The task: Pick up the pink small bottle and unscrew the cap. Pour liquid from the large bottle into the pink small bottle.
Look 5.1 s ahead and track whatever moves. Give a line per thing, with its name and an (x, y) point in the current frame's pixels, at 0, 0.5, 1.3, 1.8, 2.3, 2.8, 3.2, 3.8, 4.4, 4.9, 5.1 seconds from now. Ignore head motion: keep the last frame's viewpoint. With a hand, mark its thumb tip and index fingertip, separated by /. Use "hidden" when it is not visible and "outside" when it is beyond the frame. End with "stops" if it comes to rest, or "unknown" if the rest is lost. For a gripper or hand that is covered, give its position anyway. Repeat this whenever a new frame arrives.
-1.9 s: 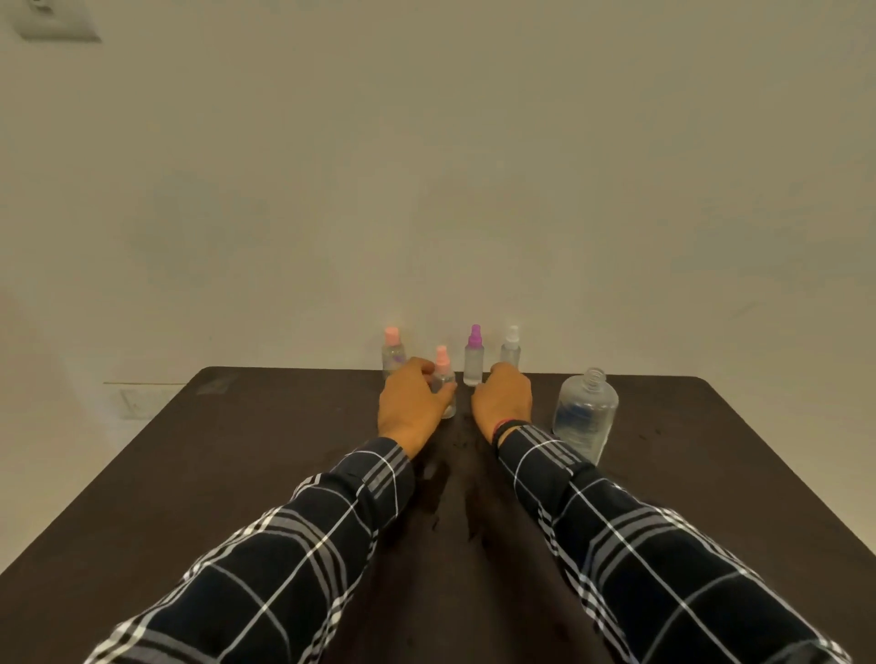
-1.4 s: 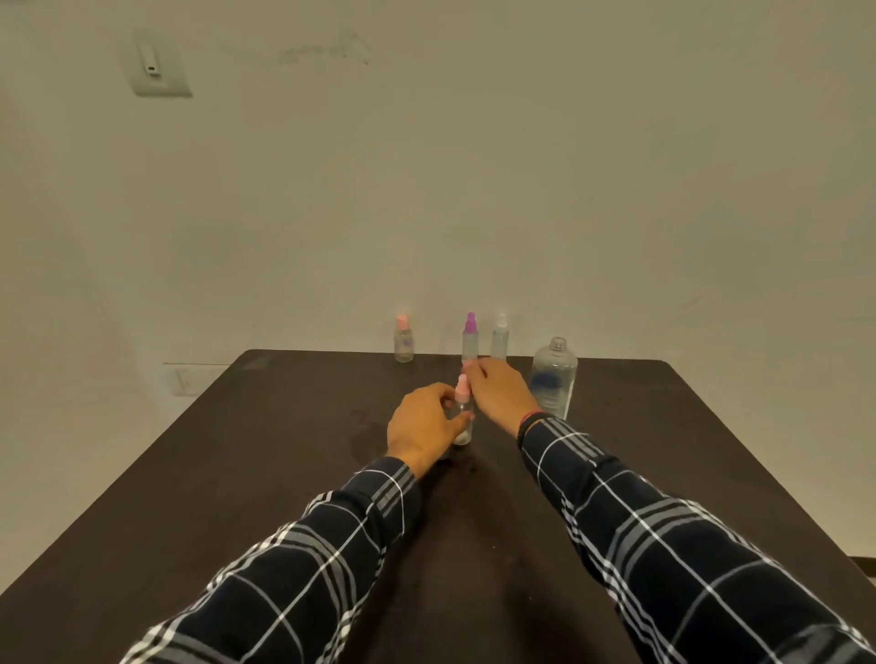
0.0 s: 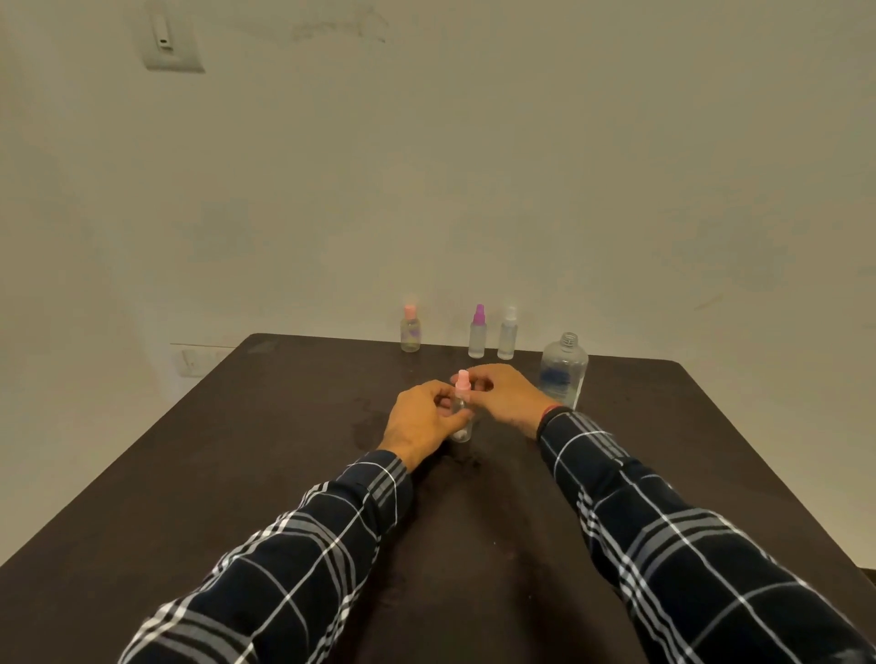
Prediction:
pink spray cap with tube: (463, 382) (463, 381) (465, 379) (519, 339) (478, 415) stops
large clear bottle: (561, 374) (561, 374) (561, 374) (561, 374) (561, 374) (561, 374) (543, 376) (517, 383) (512, 382) stops
right hand: (455, 390)/(455, 382) (456, 394)/(467, 374) (458, 377)/(460, 378) (522, 331)/(511, 343) (492, 390)/(502, 399) (537, 377)/(591, 356) (523, 385)/(555, 348) (498, 409)/(503, 355) (499, 405)/(493, 356) (500, 401)/(494, 353) (501, 398)/(492, 352)

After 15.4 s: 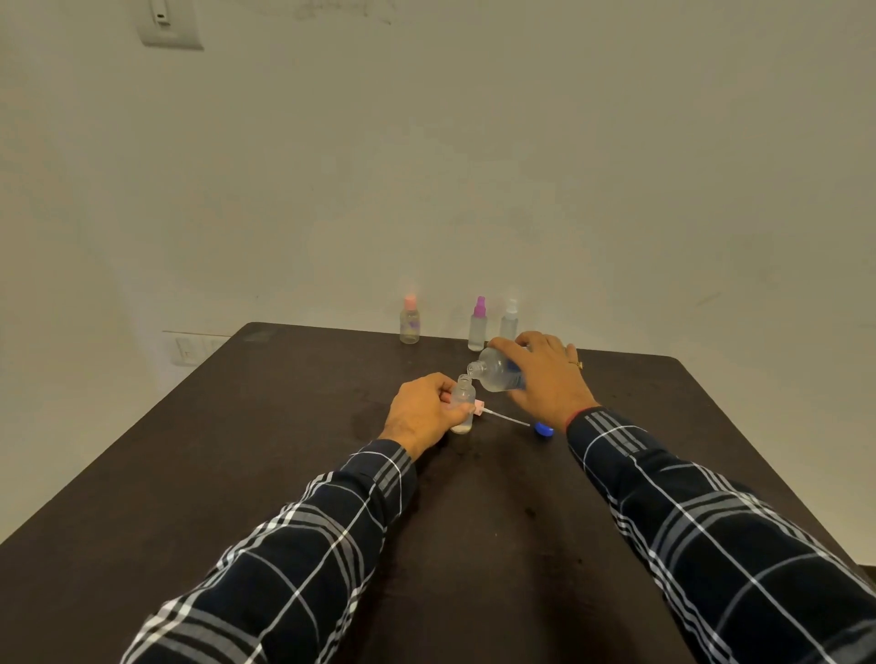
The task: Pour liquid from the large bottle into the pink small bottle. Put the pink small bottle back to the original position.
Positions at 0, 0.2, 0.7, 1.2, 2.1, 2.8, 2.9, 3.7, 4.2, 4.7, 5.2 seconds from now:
pink spray cap with tube: (479, 408) (479, 408) (479, 408) (479, 408) (479, 408) (501, 331) (510, 321) (501, 323) (473, 348) (464, 372) (464, 380)
large clear bottle: (513, 370) (521, 366) (557, 370) (553, 371) (558, 355) stops
right hand: (507, 385)/(493, 344) (504, 392)/(509, 339) (537, 373)/(569, 343) (540, 394)/(558, 375) (520, 372)/(520, 364) (500, 326)/(495, 326) (506, 321)/(500, 316) (498, 321)/(493, 311) (470, 348)/(465, 337) (447, 370)/(459, 376) (446, 357)/(470, 369)

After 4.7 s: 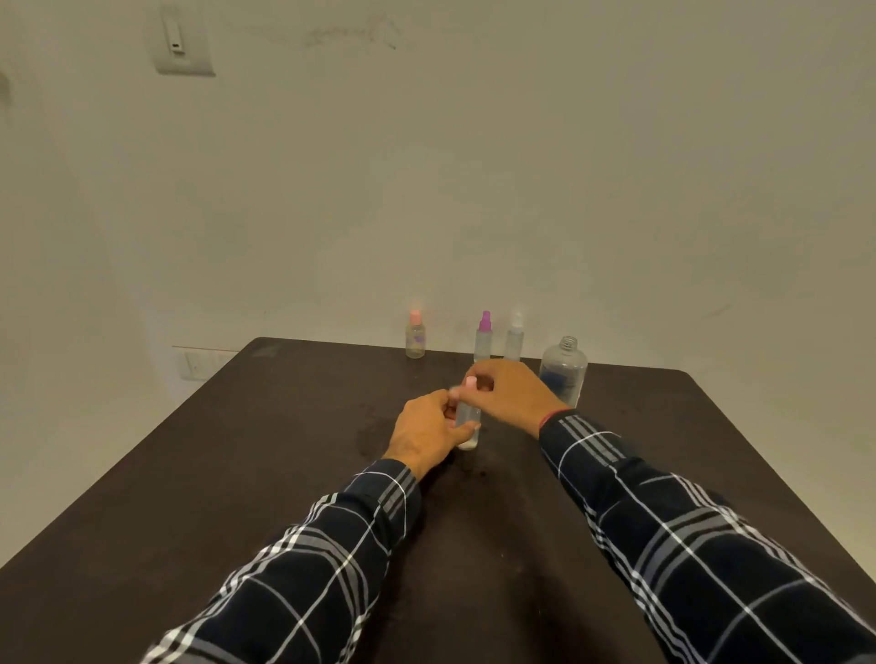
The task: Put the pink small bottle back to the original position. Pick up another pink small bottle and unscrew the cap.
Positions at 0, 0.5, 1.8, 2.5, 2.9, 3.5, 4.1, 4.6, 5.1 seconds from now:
small clear spray bottle: (468, 423) (468, 424) (447, 367) (453, 341) stops
pink spray cap with tube: (469, 387) (470, 396) (448, 338) (454, 316) stops
small clear bottle with purple label: (415, 341) (415, 341) (415, 341) (415, 341) (415, 341) (415, 341) (417, 340) (422, 343) (440, 415)
pink screw cap: (415, 318) (415, 318) (415, 318) (415, 318) (415, 318) (415, 318) (414, 317) (417, 318) (438, 383)
left hand: (473, 424)/(463, 409) (475, 423)/(464, 410) (451, 368)/(441, 354) (458, 336)/(446, 335) (456, 337)/(445, 335) (429, 333)/(423, 324) (425, 336)/(407, 317) (428, 334)/(414, 326) (450, 411)/(436, 385)
right hand: (452, 385)/(464, 391) (451, 373)/(475, 384) (510, 396)/(506, 376) (494, 397)/(489, 377) (494, 400)/(490, 377) (516, 393)/(511, 369) (553, 356)/(574, 339) (556, 357)/(577, 341) (584, 354)/(613, 346)

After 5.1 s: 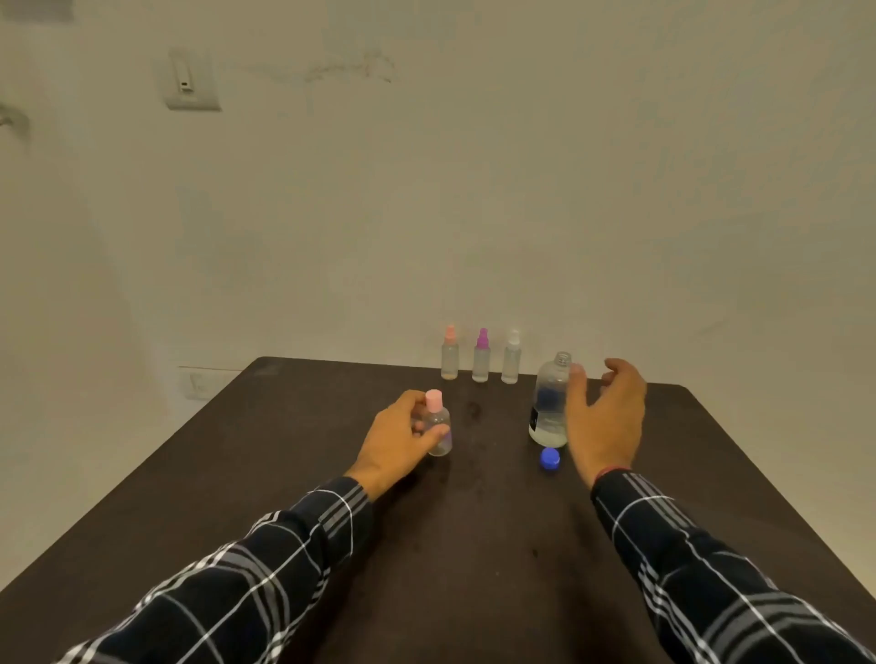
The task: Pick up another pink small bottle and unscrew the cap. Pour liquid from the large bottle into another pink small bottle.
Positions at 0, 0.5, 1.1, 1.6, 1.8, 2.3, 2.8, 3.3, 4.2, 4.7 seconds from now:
small clear bottle with purple label: (437, 431) (451, 464) (453, 466) (454, 462) (454, 459) (458, 454) (457, 454) (457, 451) (452, 440) (452, 439)
pink screw cap: (434, 400) (453, 429) (453, 427) (454, 425) (456, 423) (459, 422) (457, 420) (459, 408) (489, 454) (489, 454)
left hand: (445, 428)/(432, 402) (457, 464)/(452, 437) (459, 466)/(453, 438) (460, 462)/(456, 437) (462, 459)/(458, 434) (465, 457)/(460, 428) (462, 457)/(458, 429) (462, 457)/(456, 428) (460, 443)/(447, 417) (459, 443)/(448, 419)
right hand: (574, 370)/(604, 362) (443, 434)/(451, 421) (458, 434)/(438, 432) (454, 422)/(457, 420) (448, 435)/(459, 395) (464, 416)/(447, 408) (458, 421)/(448, 413) (460, 404)/(451, 398) (565, 400)/(618, 389) (517, 407)/(555, 375)

